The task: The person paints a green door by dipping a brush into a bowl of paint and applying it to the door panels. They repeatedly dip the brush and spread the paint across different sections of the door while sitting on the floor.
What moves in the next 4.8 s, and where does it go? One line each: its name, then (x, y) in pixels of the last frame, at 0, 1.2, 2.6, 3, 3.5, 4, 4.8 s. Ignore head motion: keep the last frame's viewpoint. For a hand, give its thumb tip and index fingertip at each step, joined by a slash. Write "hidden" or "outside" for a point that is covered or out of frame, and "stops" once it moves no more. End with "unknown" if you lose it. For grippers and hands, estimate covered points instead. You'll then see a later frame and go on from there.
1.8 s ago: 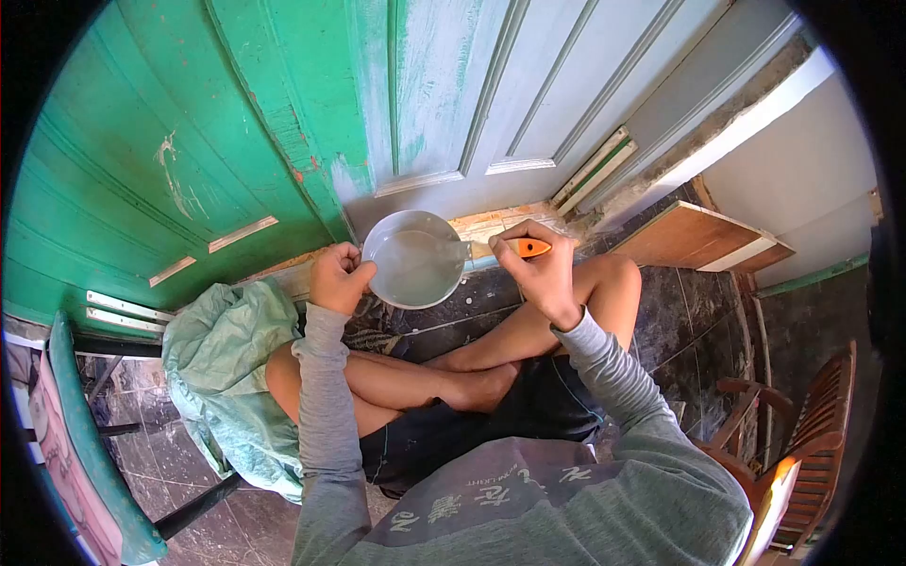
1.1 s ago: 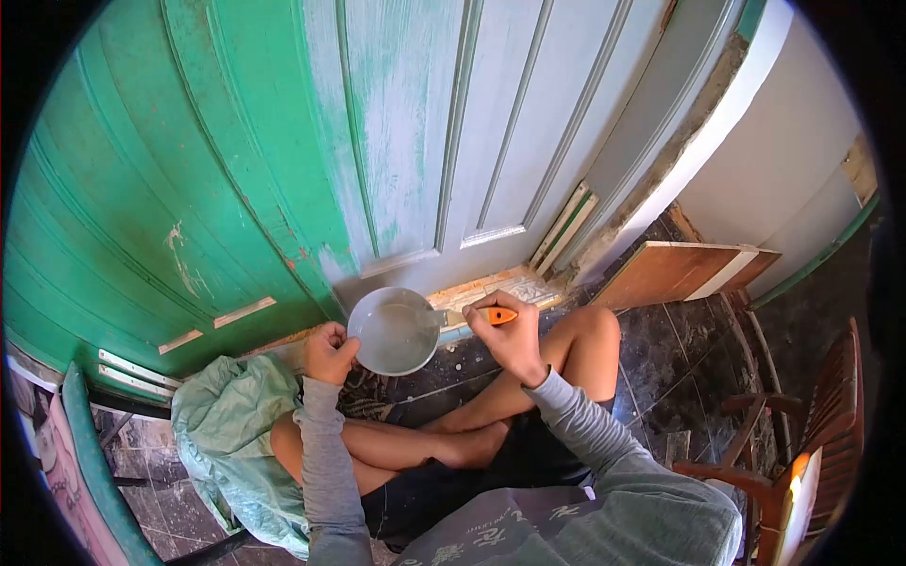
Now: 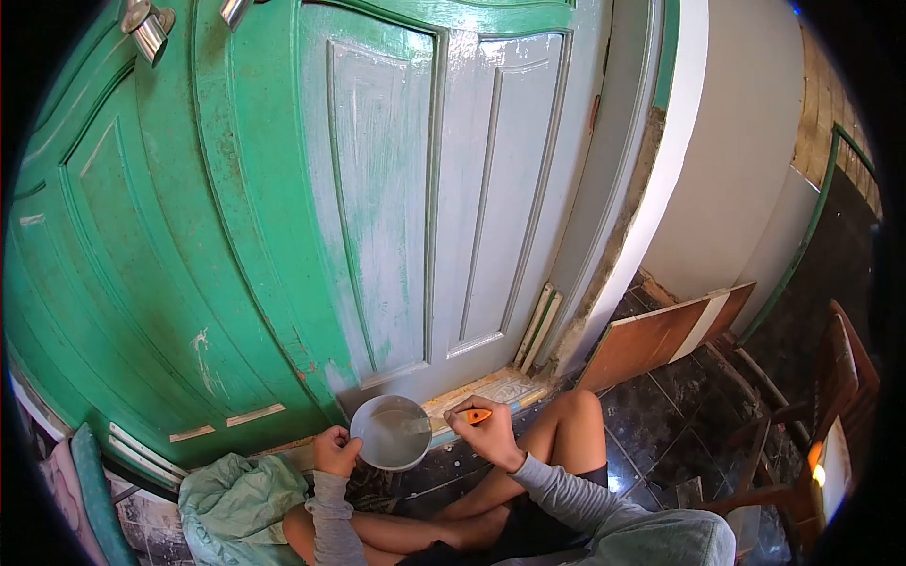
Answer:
paintbrush with orange handle: (447, 420) (448, 423) (367, 338) (346, 294) (326, 145) (336, 173) (320, 3)
right hand: (451, 417)/(456, 414) (448, 417)/(453, 417) (372, 343)/(369, 336) (373, 325)/(361, 318) (330, 155)/(326, 146) (331, 188)/(325, 173) (321, 11)/outside

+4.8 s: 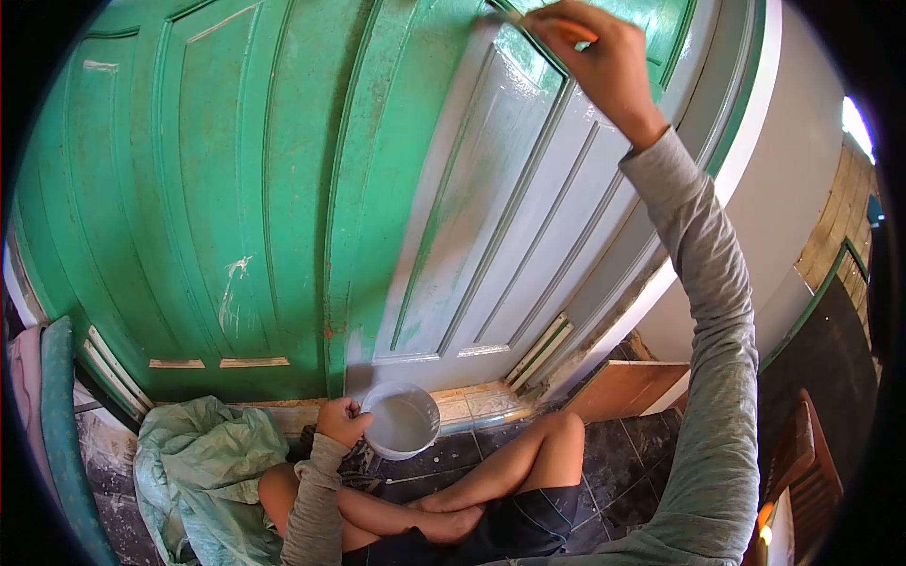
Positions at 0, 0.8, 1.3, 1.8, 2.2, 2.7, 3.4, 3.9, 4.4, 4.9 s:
paintbrush with orange handle: (538, 24) (514, 159) (561, 61) (567, 44) (501, 197) (479, 285) (421, 425) (455, 398) (463, 412) (455, 405)
right hand: (536, 30)/(538, 19) (524, 182)/(516, 169) (565, 83)/(566, 67) (566, 62)/(566, 45) (511, 207)/(508, 196) (491, 295)/(483, 285) (428, 431)/(428, 424) (458, 395)/(461, 391) (464, 408)/(467, 406) (458, 404)/(460, 401)

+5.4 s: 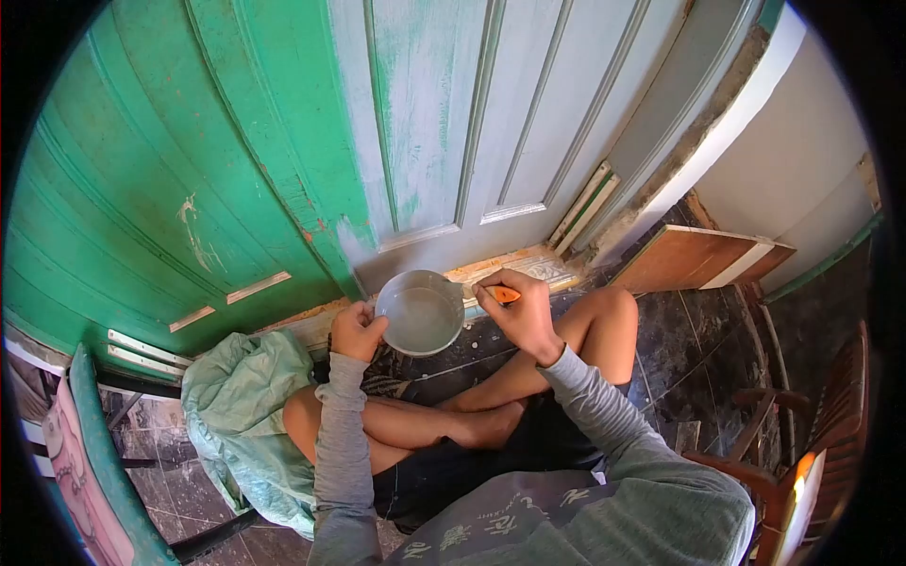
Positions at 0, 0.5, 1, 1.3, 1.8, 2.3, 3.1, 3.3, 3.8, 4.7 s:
round plastic paint bowl: (419, 313) (418, 311) (416, 310) (414, 308) (412, 310) (411, 310) (406, 308) (402, 307) (400, 311) (404, 340)
paintbrush with orange handle: (478, 291) (486, 296) (490, 295) (488, 299) (484, 301) (490, 303) (482, 305) (483, 298) (413, 221) (396, 243)
left hand: (383, 320)/(377, 323) (381, 318)/(374, 321) (378, 317)/(372, 321) (377, 317)/(370, 322) (374, 317)/(369, 320) (374, 317)/(369, 320) (369, 315)/(363, 319) (362, 317)/(356, 322) (362, 318)/(355, 323) (375, 342)/(363, 345)
right hand: (480, 288)/(487, 285) (488, 292)/(493, 292) (490, 292)/(495, 290) (490, 294)/(493, 292) (491, 295)/(496, 294) (495, 301)/(498, 299) (492, 299)/(493, 298) (494, 290)/(494, 293) (418, 223)/(419, 218) (410, 250)/(406, 246)

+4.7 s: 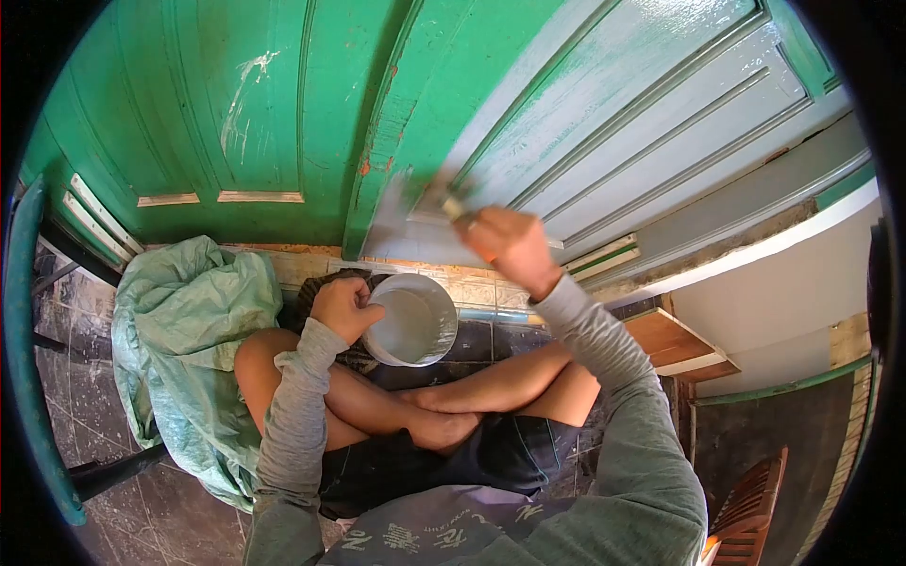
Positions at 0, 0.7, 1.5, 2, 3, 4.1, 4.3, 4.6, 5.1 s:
round plastic paint bowl: (409, 320) (420, 341) (418, 337) (421, 338) (418, 336) (418, 330) (417, 333) (417, 332) (425, 318)
paintbrush with orange handle: (462, 222) (433, 242) (434, 236) (695, 55) hidden (750, 8) (568, 177) (644, 156) (492, 330)
left hand: (379, 311)/(362, 309) (388, 331)/(370, 328) (387, 329)/(369, 326) (386, 329)/(369, 324) (385, 328)/(367, 323) (383, 321)/(366, 320) (382, 322)/(369, 322) (383, 322)/(370, 322) (392, 314)/(380, 316)
right hand: (471, 235)/(471, 231) (440, 255)/(438, 250) (444, 252)/(442, 245) (684, 62)/(699, 52) unknown

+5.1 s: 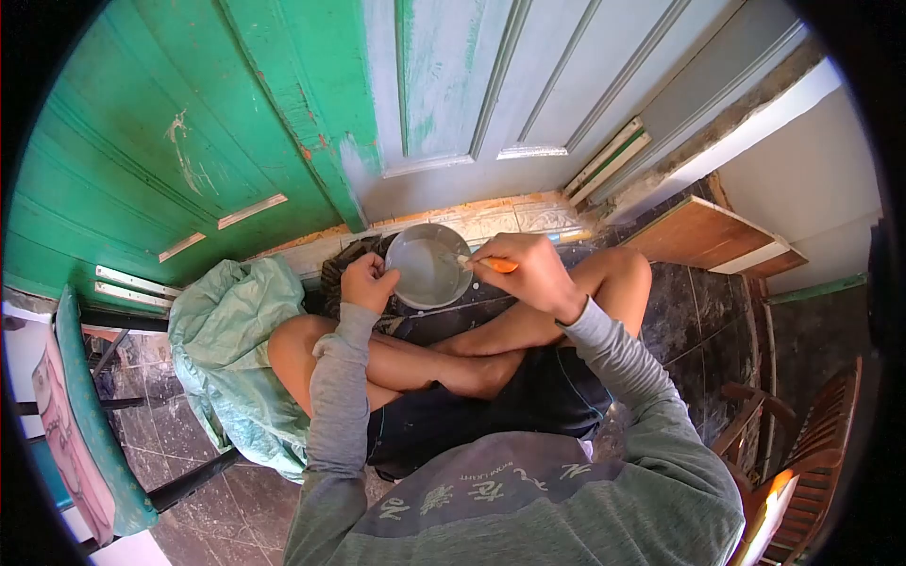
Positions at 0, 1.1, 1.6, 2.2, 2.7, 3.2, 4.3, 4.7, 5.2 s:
round plastic paint bowl: (429, 266) (430, 253) (429, 248) (432, 250) stops
paintbrush with orange handle: (476, 263) (505, 238) (509, 244) (518, 250) (517, 256) (518, 256) (519, 253) (524, 251) (528, 245)
left hand: (394, 271)/(384, 277) (394, 264)/(387, 271) (391, 259)/(384, 263) (396, 258)/(390, 262) (402, 256)/(397, 260) (397, 256)/(392, 262) (398, 256)/(392, 263) (397, 256)/(391, 263) (396, 252)/(392, 255)
right hand: (479, 268)/(480, 259) (512, 231)/(512, 232) (514, 240)/(517, 239) (524, 252)/(526, 250) (525, 267)/(522, 252) (517, 267)/(521, 252) (526, 261)/(525, 249) (529, 255)/(527, 245) (538, 244)/(530, 242)

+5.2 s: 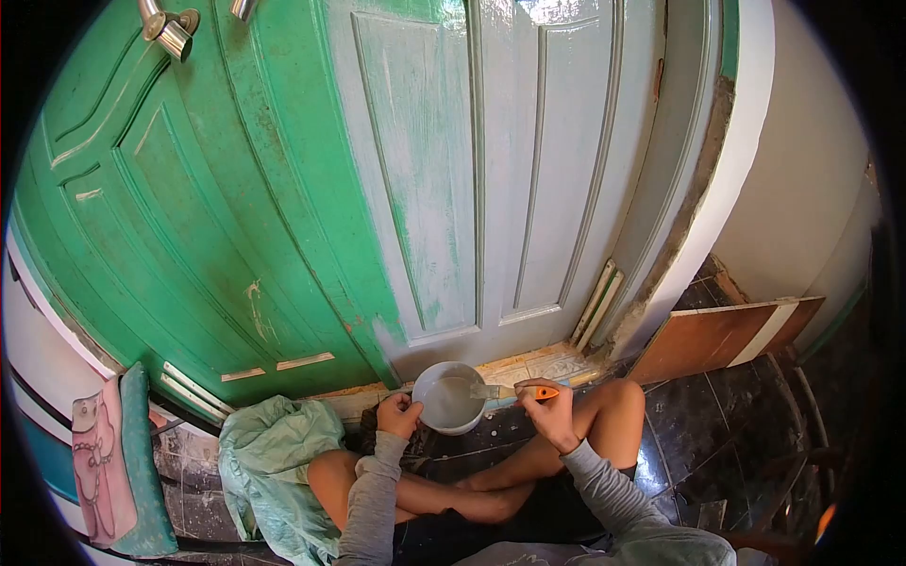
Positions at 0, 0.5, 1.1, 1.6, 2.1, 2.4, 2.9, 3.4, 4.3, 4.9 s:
round plastic paint bowl: (450, 398) (442, 388) (438, 398) stops
paintbrush with orange handle: (515, 392) (531, 366) outside outside outside outside outside outside outside outside
right hand: (523, 391)/(518, 390) (538, 361)/(536, 359) outside outside (471, 4)/outside outside outside outside outside outside

